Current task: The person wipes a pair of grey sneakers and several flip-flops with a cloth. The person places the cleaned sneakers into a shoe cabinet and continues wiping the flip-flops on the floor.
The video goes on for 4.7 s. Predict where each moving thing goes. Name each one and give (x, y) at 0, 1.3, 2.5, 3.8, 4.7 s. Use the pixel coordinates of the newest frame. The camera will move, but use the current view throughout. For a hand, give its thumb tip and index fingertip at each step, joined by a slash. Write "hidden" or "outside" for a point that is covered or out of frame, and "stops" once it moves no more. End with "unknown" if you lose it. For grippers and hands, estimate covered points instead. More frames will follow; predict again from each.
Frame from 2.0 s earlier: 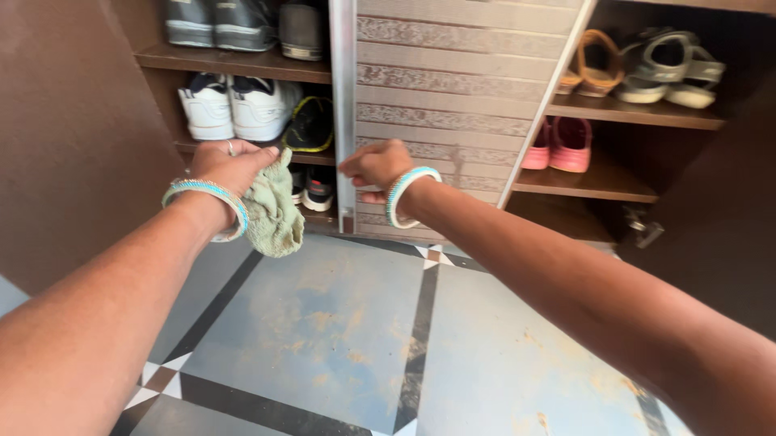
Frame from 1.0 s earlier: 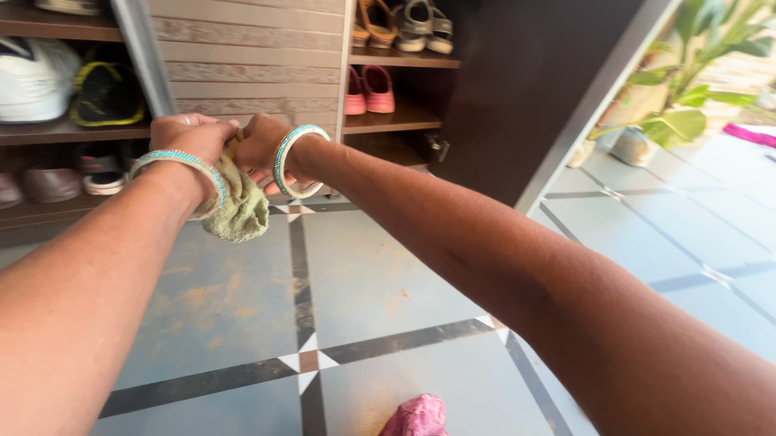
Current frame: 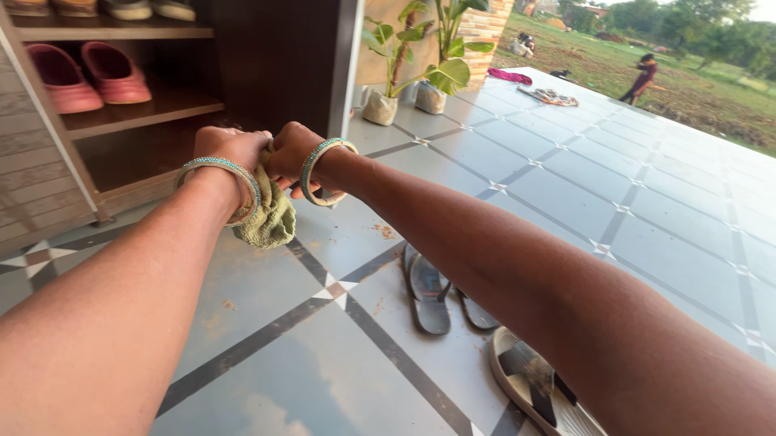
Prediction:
light green cloth: (267, 213) (452, 259) (443, 276) (103, 282) outside
grey slide sandal with black strap: (533, 385) (533, 385) (504, 351) (240, 326) (19, 402)
grey slide sandal with black strap: hidden (542, 319) (520, 302) (235, 262) (84, 337)
left hand: (268, 134)/(265, 141) (475, 218)/(462, 221) (478, 241)/(458, 243) (164, 234)/(140, 233) (3, 294)/outside
right hand: (269, 173)/(270, 176) (507, 281)/(498, 256) (521, 330)/(514, 327) (239, 287)/(239, 280) (39, 329)/(39, 286)

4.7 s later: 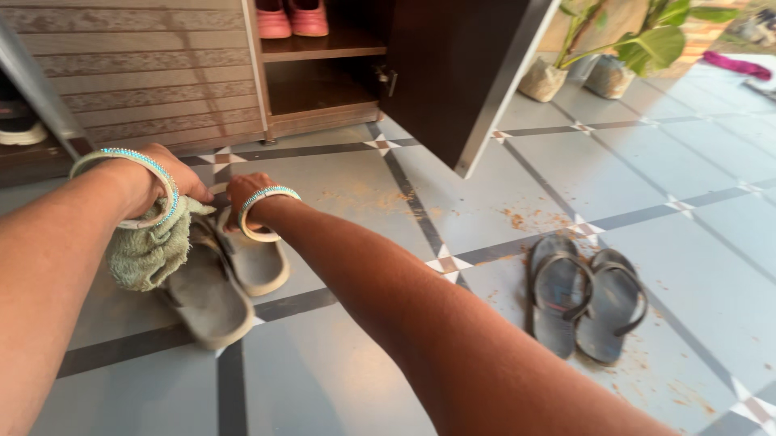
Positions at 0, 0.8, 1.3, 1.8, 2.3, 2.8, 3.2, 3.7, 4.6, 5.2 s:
light green cloth: (150, 248) (399, 233) (493, 254) (492, 264) (490, 242) (471, 225) (462, 219) (404, 229) (258, 243) (192, 268)
grey slide sandal with black strap: (255, 254) (152, 276) stops
pair of black flip-flops: (584, 299) (584, 299) (584, 299) (571, 293) (615, 236) (557, 299) (588, 219) (505, 284) (369, 277) (309, 274)
left hand: (210, 199)/(190, 189) (441, 195)/(442, 189) (538, 226)/(538, 221) (536, 238)/(534, 233) (534, 215)/(533, 210) (517, 193)/(508, 188) (506, 186)/(493, 179) (442, 192)/(430, 183) (308, 192)/(291, 187) (225, 210)/(208, 200)
right hand: (226, 235)/(231, 198) (480, 217)/(489, 205) (578, 267)/(592, 262) (566, 273)/(564, 248) (638, 190)/(641, 182) (575, 263)/(570, 250) (608, 177)/(602, 160) (507, 257)/(496, 243) (362, 237)/(364, 220) (295, 234)/(295, 217)

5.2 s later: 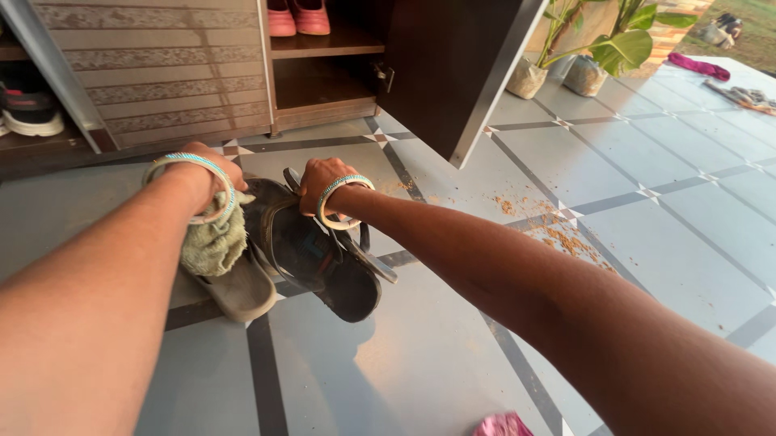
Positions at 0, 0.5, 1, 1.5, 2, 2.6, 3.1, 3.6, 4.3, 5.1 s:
light green cloth: (213, 240) (187, 243) (192, 234) (115, 246) (138, 232) (135, 199) (108, 166) (109, 173) (69, 202) (79, 151)
grey slide sandal with black strap: (235, 281) (235, 281) (235, 281) (235, 281) (235, 281) (235, 281) (235, 281) (235, 281) (136, 317) outside
pair of black flip-flops: (320, 245) (333, 199) (330, 230) (274, 243) (253, 251) stops
left hand: (244, 189)/(227, 180) (212, 185)/(197, 181) (212, 176)/(214, 171) (143, 177)/(139, 174) (147, 152)/(135, 156) (84, 122)/(87, 141) (22, 180)/(10, 199) (57, 231)/(45, 246) (79, 266)/(106, 291) outside
right hand: (310, 208)/(308, 194) (328, 160)/(331, 143) (326, 195)/(326, 185) (260, 210)/(252, 198) (216, 187)/(215, 168) (143, 184)/(127, 181) (111, 99)/(114, 126) (89, 96)/(93, 127) (54, 143)/(61, 162) (68, 92)/(61, 104)

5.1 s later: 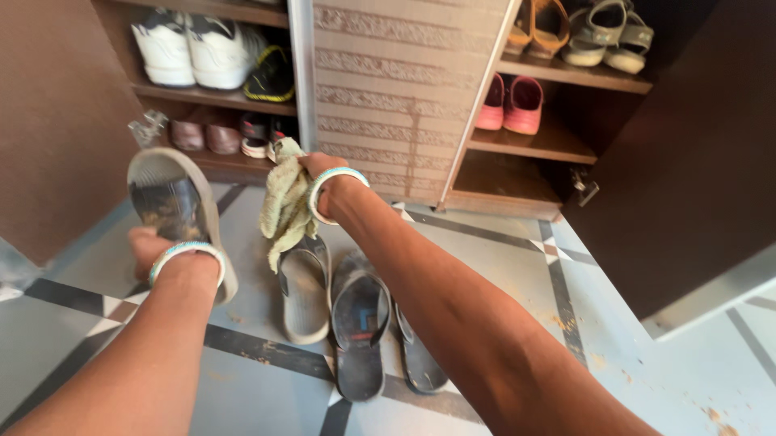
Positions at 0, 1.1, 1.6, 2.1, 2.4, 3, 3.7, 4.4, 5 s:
light green cloth: (286, 200) (150, 103) (242, 184) (122, 138) (209, 174) (220, 157) (232, 74) (269, 206) (204, 98)
grey slide sandal with black strap: (179, 216) (132, 154) (142, 182) (125, 179) (117, 160) (139, 193) (175, 165) (160, 97) (167, 167)
left hand: (123, 220)/(152, 233) (68, 122)/(183, 134) (124, 153)/(166, 166) (208, 196)/(203, 168) (189, 187)/(185, 148) (218, 217)/(210, 188) (268, 180)/(252, 160) (150, 100)/(183, 72) (14, 72)/(198, 92)
right hand: (299, 155)/(291, 162) (169, 113)/(140, 85) (226, 141)/(226, 107) (179, 170)/(126, 138) (226, 153)/(186, 138) (184, 89)/(222, 69) (225, 48)/(236, 25) (263, 162)/(269, 152) (212, 127)/(204, 96)

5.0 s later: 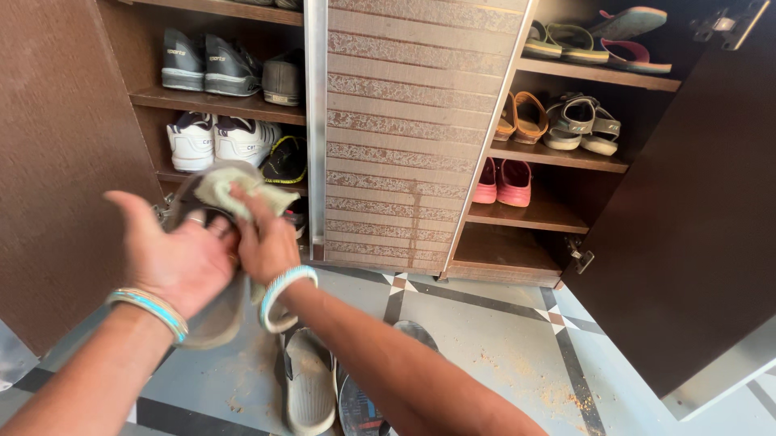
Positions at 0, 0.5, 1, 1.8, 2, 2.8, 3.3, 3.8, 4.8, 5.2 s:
light green cloth: (240, 194) (273, 204) (213, 219) (214, 201) (219, 243) (261, 198) (227, 279) (270, 192) (269, 280) (235, 183)
grey slide sandal with black strap: (216, 260) (214, 230) (230, 243) (241, 233) (211, 250) (217, 245) (196, 234) (222, 248) (191, 244) (237, 282)
left hand: (103, 186)/(237, 190) (116, 183)/(241, 205) (136, 183)/(234, 196) (153, 181)/(271, 206) (112, 203)/(233, 217) (120, 202)/(240, 227) (61, 206)/(190, 202) (112, 194)/(229, 208) (257, 288)/(237, 288) (246, 319)/(242, 319)
right hand: (244, 217)/(240, 192) (285, 182)/(282, 163) (196, 246)/(189, 219) (227, 213)/(223, 199) (243, 248)/(234, 235) (271, 232)/(262, 203) (233, 290)/(234, 281) (265, 209)/(275, 193) (258, 231)/(263, 218) (237, 205)/(235, 189)

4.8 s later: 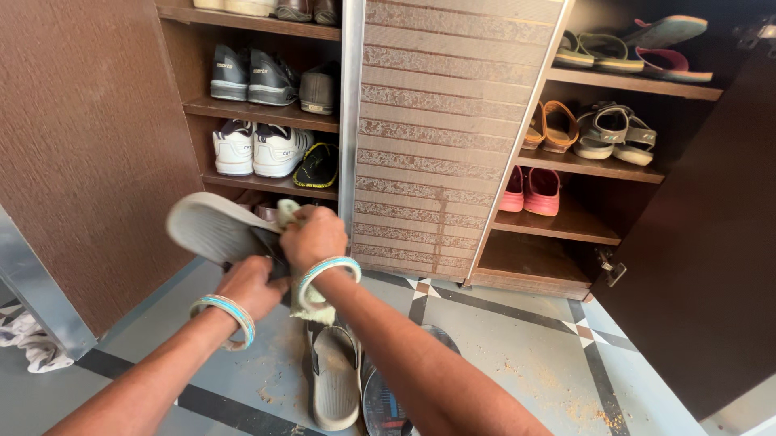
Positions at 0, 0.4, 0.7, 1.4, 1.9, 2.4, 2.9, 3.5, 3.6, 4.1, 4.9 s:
light green cloth: (303, 272) (275, 179) (246, 232) (351, 289) (340, 322) (333, 307) (289, 302) (279, 253) (263, 251) (240, 230) (216, 222)
grey slide sandal with black strap: (233, 236) (273, 274) (279, 287) (278, 310) (279, 282) (261, 250) (229, 229) (215, 244) (213, 248) (214, 245) (261, 276)
left hand: (292, 280)/(273, 280) (282, 309)/(278, 308) (265, 303)/(267, 291) (243, 308)/(266, 316) (253, 271)/(292, 261) (205, 218)/(198, 223) (138, 202)/(219, 187) (120, 200)/(184, 210) (113, 207)/(180, 214) (132, 211)/(213, 200) (209, 198)/(247, 192)
right hand: (294, 225)/(298, 213) (276, 200)/(274, 185) (283, 242)/(255, 228) (320, 252)/(299, 252) (298, 259)/(305, 256) (301, 235)/(306, 233) (275, 222)/(285, 228) (284, 215)/(292, 189) (268, 241)/(281, 198) (242, 227)/(248, 218) (230, 208)/(243, 166)

